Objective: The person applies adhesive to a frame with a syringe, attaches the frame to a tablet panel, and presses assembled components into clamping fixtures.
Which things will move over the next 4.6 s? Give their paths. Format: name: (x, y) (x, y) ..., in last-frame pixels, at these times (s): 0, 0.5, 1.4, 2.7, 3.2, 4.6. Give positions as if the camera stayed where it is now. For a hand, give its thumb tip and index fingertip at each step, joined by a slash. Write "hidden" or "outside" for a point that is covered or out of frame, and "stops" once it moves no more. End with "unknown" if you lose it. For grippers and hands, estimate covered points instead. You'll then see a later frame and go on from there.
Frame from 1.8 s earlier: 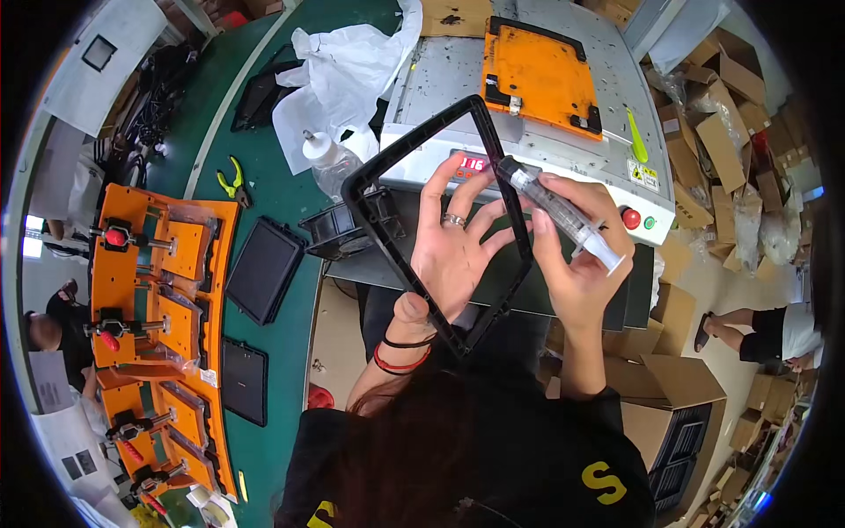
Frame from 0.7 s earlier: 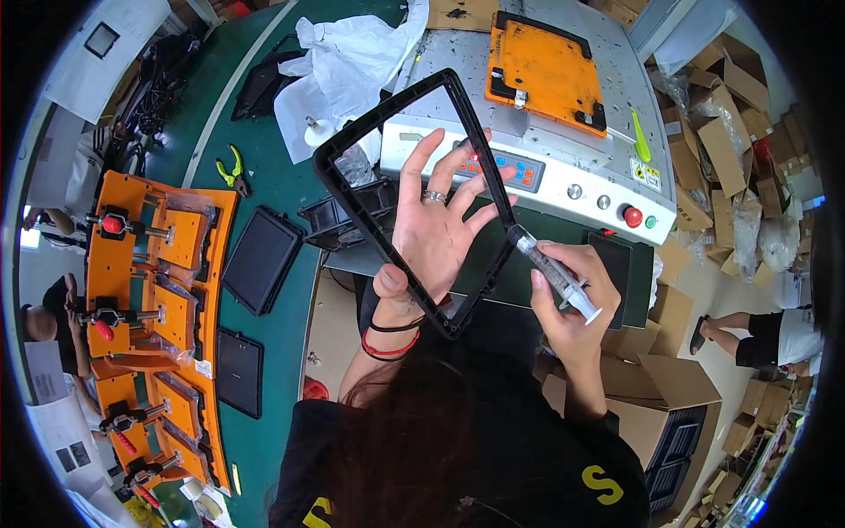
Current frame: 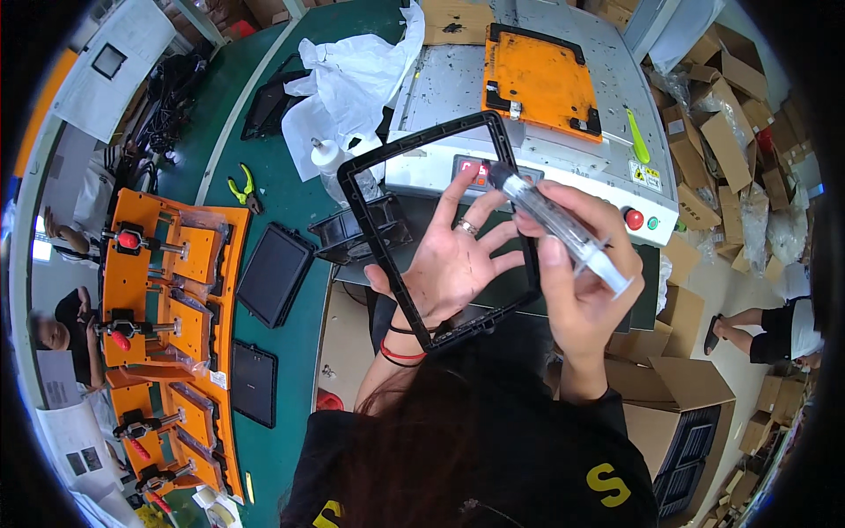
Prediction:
black rectangular plastic frame: (441, 230) (441, 237) (474, 245) (469, 240) (480, 246) (465, 234)
clear adhesive syringe: (560, 227) (622, 242) (487, 236) (470, 277) (486, 231) (630, 123)
left hand: (359, 276)/(475, 166) (334, 269)/(483, 171) (371, 265)/(477, 176) (376, 238)/(498, 190) (399, 258)/(486, 203) (385, 242)/(488, 185)
right hand: (529, 241)/(545, 186) (596, 245)/(624, 198) (496, 256)/(474, 206) (482, 296)/(456, 256) (487, 249)/(470, 207) (659, 200)/(661, 173)

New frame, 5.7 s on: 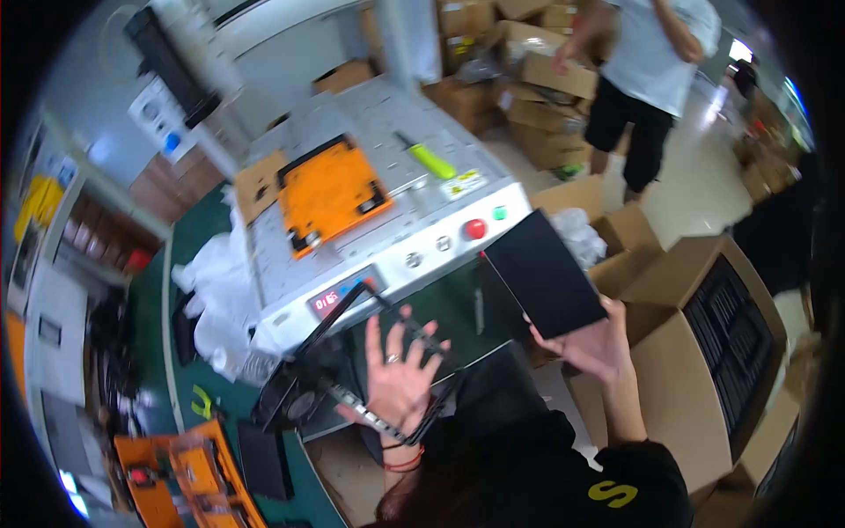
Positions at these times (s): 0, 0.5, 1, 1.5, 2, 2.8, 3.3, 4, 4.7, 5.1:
black rectangular plastic frame: (374, 366) (393, 364) (393, 366) (398, 368) (390, 370) (385, 397) (391, 399) (396, 404) (400, 405) (399, 418)
black tablet back panel: (544, 275) (404, 366) (396, 367) (394, 371) (387, 371) (382, 397) (388, 398) (390, 402) (390, 404) (388, 418)
left hand: (336, 410)/(376, 311) (371, 439)/(386, 315) (377, 434)/(391, 313) (376, 435)/(389, 317) (358, 437)/(379, 325) (349, 456)/(373, 349) (348, 451)/(386, 350) (356, 456)/(395, 356) (361, 462)/(406, 357) (360, 458)/(420, 370)
right hand: (603, 296)/(547, 288) (455, 435)/(450, 369) (446, 433)/(441, 371) (444, 436)/(438, 374) (434, 443)/(417, 393) (472, 389)/(469, 366) (457, 398)/(461, 415) (464, 396)/(452, 421) (472, 418)/(468, 417) (408, 378)/(428, 379)

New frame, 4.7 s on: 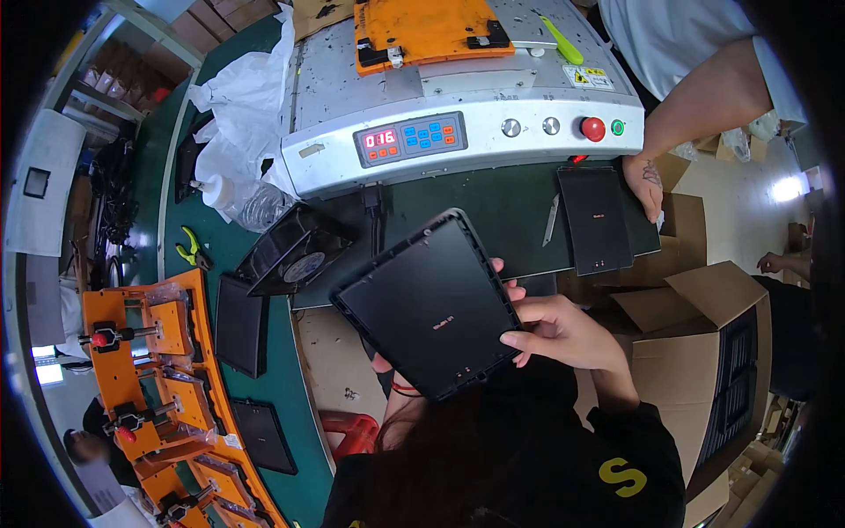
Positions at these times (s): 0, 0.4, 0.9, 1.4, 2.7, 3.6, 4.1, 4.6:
black rectangular plastic frame: (428, 305) (423, 323) (351, 417) (263, 466) (244, 417) (237, 474) (251, 495) (254, 494)
black tablet back panel: (428, 305) (424, 325) (351, 417) (263, 466) (244, 417) (237, 474) (251, 495) (254, 494)
assembled black tablet shell: hidden hidden hidden hidden (218, 504) (263, 519) outside outside
left hand: (361, 372)/(454, 246) (361, 366)/(460, 266) (326, 475)/(310, 381) (291, 514)/(237, 432) outside (293, 501)/outside (379, 517)/outside (374, 512)/outside
right hand: (506, 346)/(498, 342) (455, 275)/(477, 283) (365, 446)/(280, 352) (331, 436)/(311, 417) (263, 391)/(261, 388) (263, 457)/(256, 458) (264, 492)/(259, 488) (272, 489)/(268, 485)

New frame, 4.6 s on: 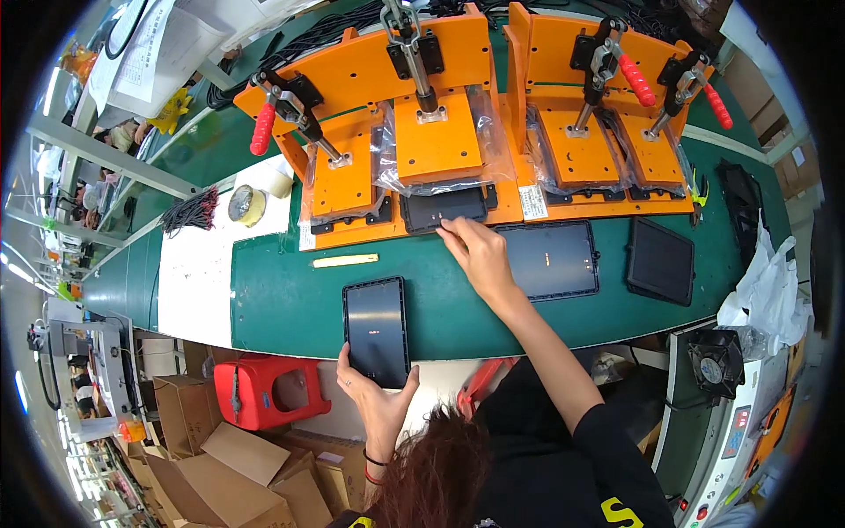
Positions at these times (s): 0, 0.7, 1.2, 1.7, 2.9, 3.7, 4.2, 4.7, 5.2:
assembled black tablet shell: (378, 331) (374, 327) (411, 313) (586, 290) (674, 349) stops
red-handled toggle clamp lever: (393, 5) outside (390, 35) (388, 76) hidden hidden hidden hidden hidden
left hand: (413, 371)/(345, 348) (410, 362)/(341, 339) (432, 355)/(361, 320) (513, 324)/(532, 252) (568, 285)/(581, 267) (647, 479)/(650, 482) (645, 484)/(666, 484) (645, 503)/(659, 501) (754, 444)/(758, 425)
right hand: (443, 234)/(451, 230) (415, 27)/(444, 13) (381, 74)/(380, 9) (609, 274)/(595, 260) (655, 422)/(664, 408) outside outside unknown

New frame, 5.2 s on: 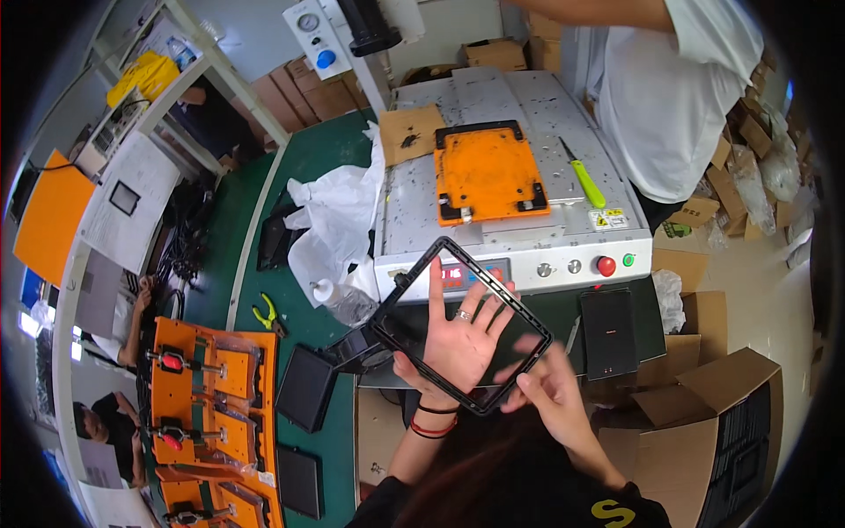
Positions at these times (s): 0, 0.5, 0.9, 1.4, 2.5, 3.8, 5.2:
black rectangular plastic frame: (461, 326) (507, 341) (496, 263) (484, 168) stops
crumpled white cloth: (334, 224) (334, 224) (334, 224) (334, 224) (334, 224) (351, 199) (375, 174)
left hand: (390, 364)/(439, 260) (530, 370)/(479, 300) (519, 348)/(402, 326) (464, 364)/(464, 357) (468, 349)/(461, 324) (354, 128)/(352, 120) (377, 112)/(379, 93)
right hand: (526, 372)/(518, 362) (531, 362)/(534, 327) (530, 302)/(541, 277) (485, 211)/(481, 191) (512, 343)/(463, 304) (540, 340)/(522, 346) (537, 339)/(519, 346)

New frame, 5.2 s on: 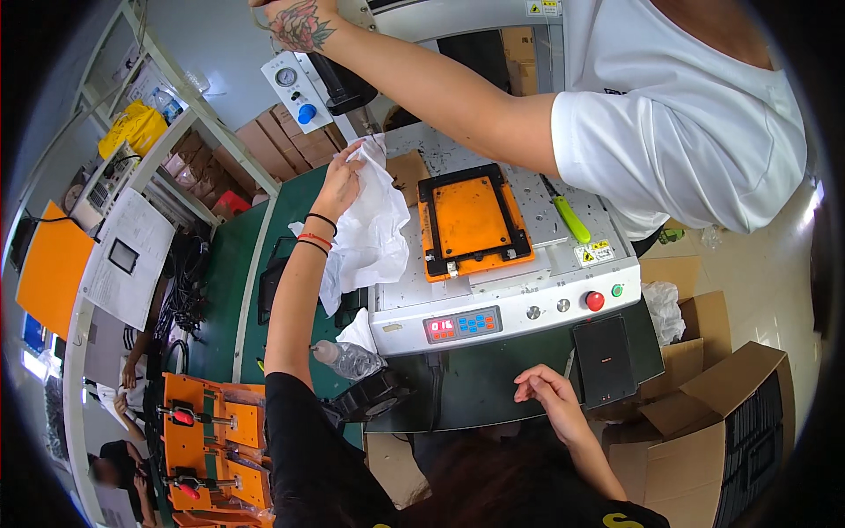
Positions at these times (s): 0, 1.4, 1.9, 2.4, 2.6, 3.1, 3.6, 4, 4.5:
crumpled white cloth: (366, 224) (366, 226) (365, 227) (362, 226) (366, 229) (336, 255) (352, 242) (365, 233) (366, 231)
left hand: (362, 162)/(363, 142) (363, 164)/(358, 140) (361, 165)/(355, 141) (360, 165)/(354, 142) (367, 174)/(363, 150) (333, 200)/(332, 182) (361, 170)/(353, 167) (367, 156)/(359, 156) (366, 155)/(358, 155)

